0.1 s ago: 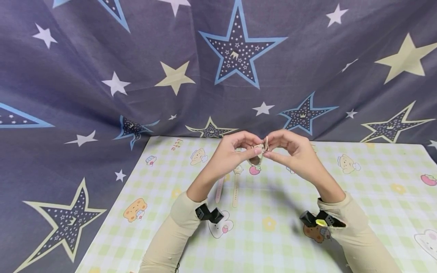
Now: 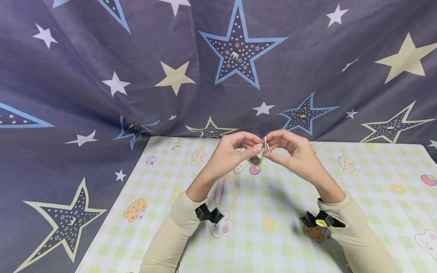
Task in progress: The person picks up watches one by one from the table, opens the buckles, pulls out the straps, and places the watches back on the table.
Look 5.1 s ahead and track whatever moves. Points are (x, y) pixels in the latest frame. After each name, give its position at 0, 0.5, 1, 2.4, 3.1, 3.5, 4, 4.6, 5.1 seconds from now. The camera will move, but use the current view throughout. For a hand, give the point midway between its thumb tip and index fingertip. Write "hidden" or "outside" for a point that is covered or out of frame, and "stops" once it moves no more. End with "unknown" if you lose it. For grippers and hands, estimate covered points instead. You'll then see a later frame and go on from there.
cream wristwatch with round white dial: (257, 158) (258, 158) (258, 159) (245, 164) (255, 162) (255, 163) (254, 161) (253, 166) (252, 169)
left hand: (255, 146) (252, 150) (252, 150) (248, 143) (248, 139) (248, 139) (247, 136) (245, 135) (243, 136)
right hand: (259, 149) (259, 149) (260, 152) (260, 168) (256, 182) (251, 178) (249, 164) (248, 167) (247, 169)

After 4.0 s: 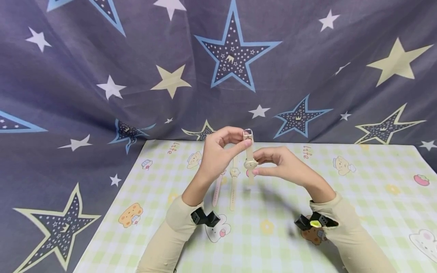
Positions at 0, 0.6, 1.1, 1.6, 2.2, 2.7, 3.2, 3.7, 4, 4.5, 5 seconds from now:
cream wristwatch with round white dial: (251, 164) (250, 168) (249, 172) (249, 171) (250, 170) (250, 169) (248, 173) (249, 174) (249, 171) stops
left hand: (243, 139) (241, 137) (239, 138) (240, 139) (240, 138) (240, 140) (240, 145) (241, 150) (239, 150) (227, 141) (227, 140)

